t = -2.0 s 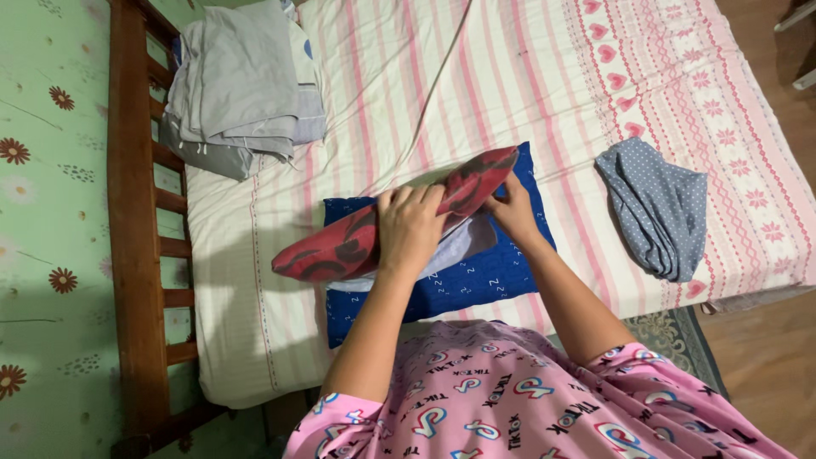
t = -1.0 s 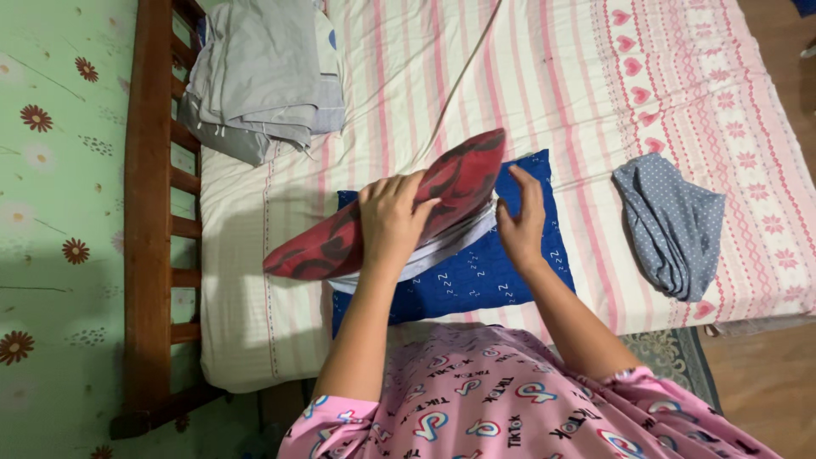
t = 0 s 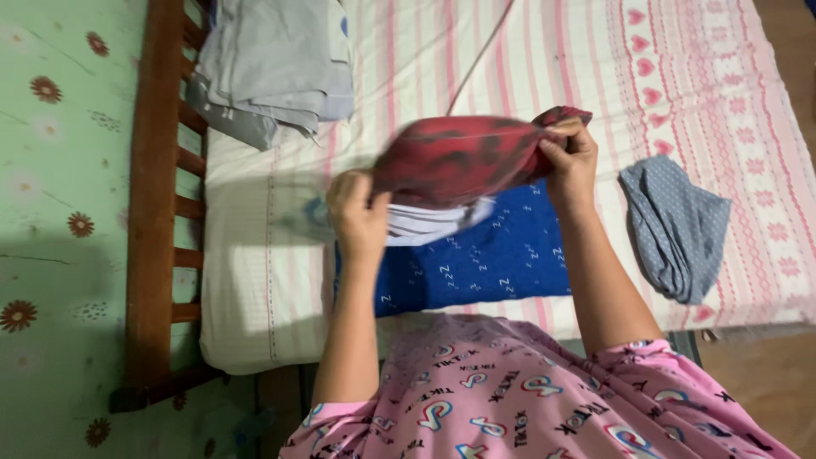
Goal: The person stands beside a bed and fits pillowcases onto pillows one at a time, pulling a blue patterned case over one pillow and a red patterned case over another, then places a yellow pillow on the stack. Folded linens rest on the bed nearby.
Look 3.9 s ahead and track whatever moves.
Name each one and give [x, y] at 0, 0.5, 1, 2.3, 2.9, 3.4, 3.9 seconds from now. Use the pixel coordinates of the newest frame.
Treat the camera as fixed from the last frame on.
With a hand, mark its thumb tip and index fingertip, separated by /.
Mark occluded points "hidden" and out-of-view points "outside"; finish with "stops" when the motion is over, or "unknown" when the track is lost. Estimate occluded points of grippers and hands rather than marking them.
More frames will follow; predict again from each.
red pillow with dark swirls: [465, 156] [475, 241] [440, 245] [451, 214] [468, 266] [476, 291] [474, 290]
blue and cream patterned pillowcase: [414, 222] [338, 248] [325, 241] [329, 214] [380, 269] [373, 286] [368, 282]
left hand: [384, 190]/[373, 181] [458, 247]/[463, 241] [393, 239]/[391, 232] [377, 189]/[379, 190] [416, 282]/[409, 284] [447, 243]/[442, 222] [432, 232]/[430, 228]
right hand: [539, 148]/[548, 141] [465, 248]/[464, 220] [463, 251]/[462, 238] [512, 284]/[511, 276] [513, 301]/[506, 295] [484, 298]/[476, 292] [492, 282]/[484, 274]

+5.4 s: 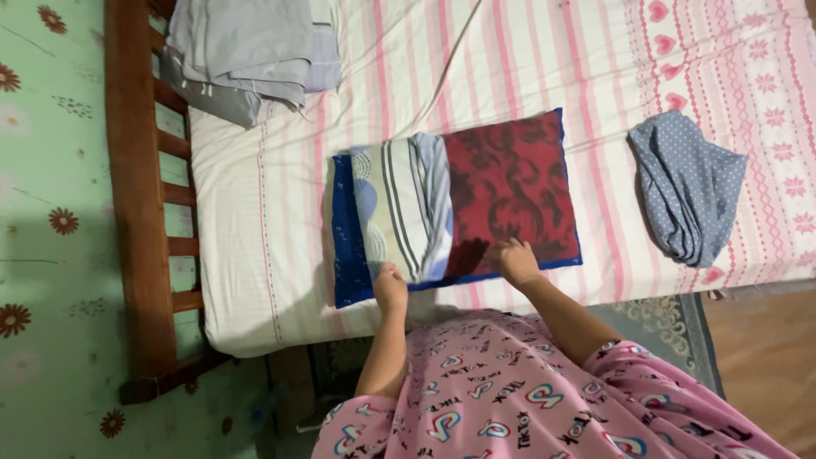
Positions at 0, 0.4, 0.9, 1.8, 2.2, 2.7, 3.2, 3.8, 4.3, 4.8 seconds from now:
red pillow with dark swirls: [491, 198] [493, 212] [489, 229] [484, 248] [497, 230] [517, 221] [530, 208] [524, 206] [524, 204] [532, 221]
blue and cream patterned pillowcase: [400, 210] [401, 224] [394, 235] [387, 259] [389, 251] [375, 215] [398, 209] [394, 199] [390, 207] [408, 198]
left hand: [396, 263]/[394, 257] [447, 238]/[440, 224] [388, 237]/[385, 235] [408, 196]/[408, 194] [411, 235]/[422, 220] [439, 225]/[434, 192] [407, 213]/[398, 205] [405, 218]/[385, 203] [368, 206]/[367, 206] [394, 208]/[389, 182]
right hand: [490, 260]/[483, 254] [501, 264]/[493, 234] [506, 293]/[499, 261] [498, 288]/[499, 278] [453, 223]/[461, 179] [453, 219]/[453, 212] [480, 227]/[470, 205] [476, 222]/[465, 204] [485, 222]/[482, 195] [470, 232]/[462, 204]

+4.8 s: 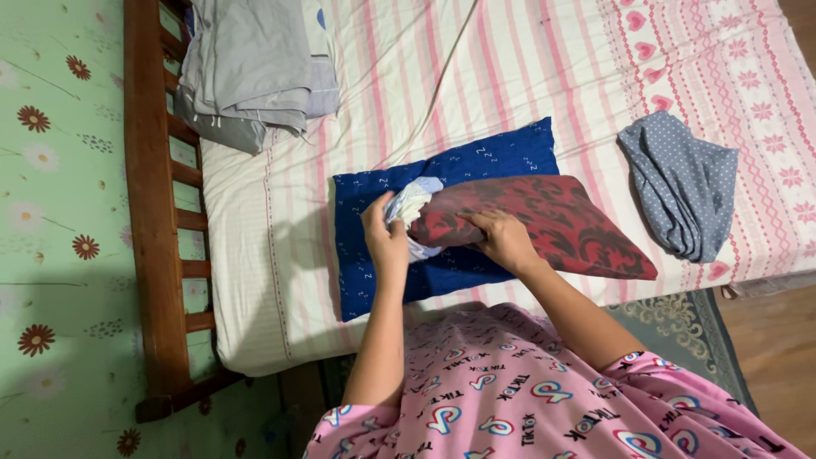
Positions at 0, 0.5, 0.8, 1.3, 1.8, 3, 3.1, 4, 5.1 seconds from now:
red pillow with dark swirls: [529, 226] [522, 222] [519, 200] [465, 214] [464, 218] [450, 218] stops
blue and cream patterned pillowcase: [408, 210] [382, 200] [407, 136] [370, 172] [363, 154] [377, 182] [389, 182] [524, 240] [656, 186]
left hand: [395, 221]/[388, 195] [359, 203]/[360, 183] [385, 164]/[400, 135] [354, 201]/[359, 179] [331, 182]/[334, 171] [339, 189]/[335, 169] [348, 187]/[345, 165] [498, 249]/[498, 230] [485, 265]/[486, 253]
right hand: [470, 240]/[460, 213] [487, 240]/[468, 219] [501, 205]/[481, 187] [452, 286]/[447, 260] [412, 202]/[415, 185] [404, 244]/[390, 232] [409, 227]/[408, 206] [518, 246]/[509, 244] [539, 225]/[528, 221]

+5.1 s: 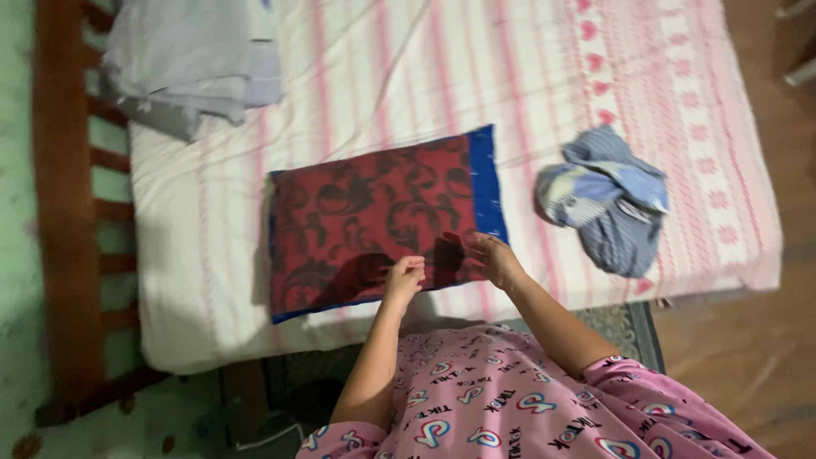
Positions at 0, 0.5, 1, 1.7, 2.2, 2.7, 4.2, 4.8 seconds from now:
light grey fringed blanket: [179, 54] [179, 54] [179, 54] [179, 54] [177, 83] [188, 113] [259, 226] [368, 223]
left hand: [423, 267]/[425, 255] [342, 272]/[342, 262] [321, 241]/[320, 233] [274, 128]/[247, 131] [266, 119]/[271, 119] [318, 222]/[323, 221] [360, 262]/[344, 217] [310, 201]/[304, 186]
right hand: [475, 231]/[467, 225] [357, 243]/[375, 219] [344, 243]/[382, 195] [356, 261]/[397, 217] [347, 246]/[393, 201] [309, 175]/[323, 170] [381, 237]/[375, 221] [476, 216]/[483, 195]

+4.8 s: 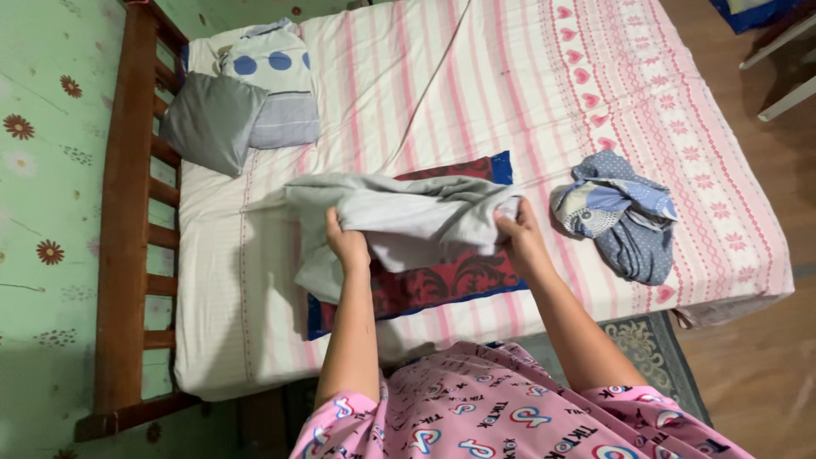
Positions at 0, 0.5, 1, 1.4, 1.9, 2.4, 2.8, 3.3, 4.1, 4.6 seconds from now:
light grey fringed blanket: [402, 223] [441, 201] [505, 260] [552, 263] [593, 222] stops
left hand: [346, 211]/[341, 198] [472, 227]/[467, 210] [462, 291]/[450, 227] [482, 247]/[487, 225] [596, 222]/[586, 196] [634, 217]/[625, 196] [591, 254]/[590, 241] [494, 278]/[493, 266] [369, 338]/[370, 329] [320, 294]/[322, 286]
right hand: [496, 216]/[501, 200] [471, 227]/[487, 195] [576, 266]/[565, 248] [630, 266]/[609, 246] [667, 216]/[636, 209] [669, 227]/[663, 215] [613, 247]/[599, 238] [510, 265]/[499, 260] [373, 307]/[364, 305] [316, 272]/[306, 269]

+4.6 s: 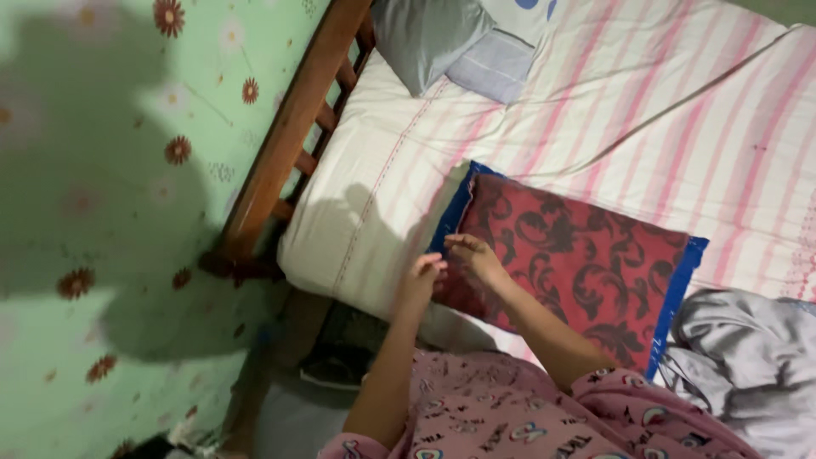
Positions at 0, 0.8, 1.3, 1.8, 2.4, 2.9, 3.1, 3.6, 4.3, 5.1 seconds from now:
grey satin cushion: [427, 36] [427, 36] [427, 36] [427, 36] [418, 46] [394, 99] [385, 111] [402, 165] [503, 279] [520, 297]
pillow in blue-dotted case: [504, 41] [504, 41] [504, 41] [504, 41] [493, 68] [477, 131] [468, 137] [524, 161] [593, 261] [598, 281]
left hand: [438, 262]/[441, 253] [413, 193]/[417, 188] [449, 158]/[452, 139] [448, 133]/[444, 118] [409, 91]/[409, 96] [397, 181]/[401, 180] [384, 187]/[388, 189] [442, 220]/[439, 236] [561, 303]/[543, 310] [620, 355]/[611, 355]
right hand: [451, 243]/[442, 233] [425, 186]/[426, 182] [470, 142]/[467, 141] [502, 101]/[486, 112] [486, 96]/[478, 112] [425, 208]/[415, 221] [430, 197]/[422, 212] [541, 205]/[534, 213] [577, 329]/[599, 303] [606, 343]/[607, 333]

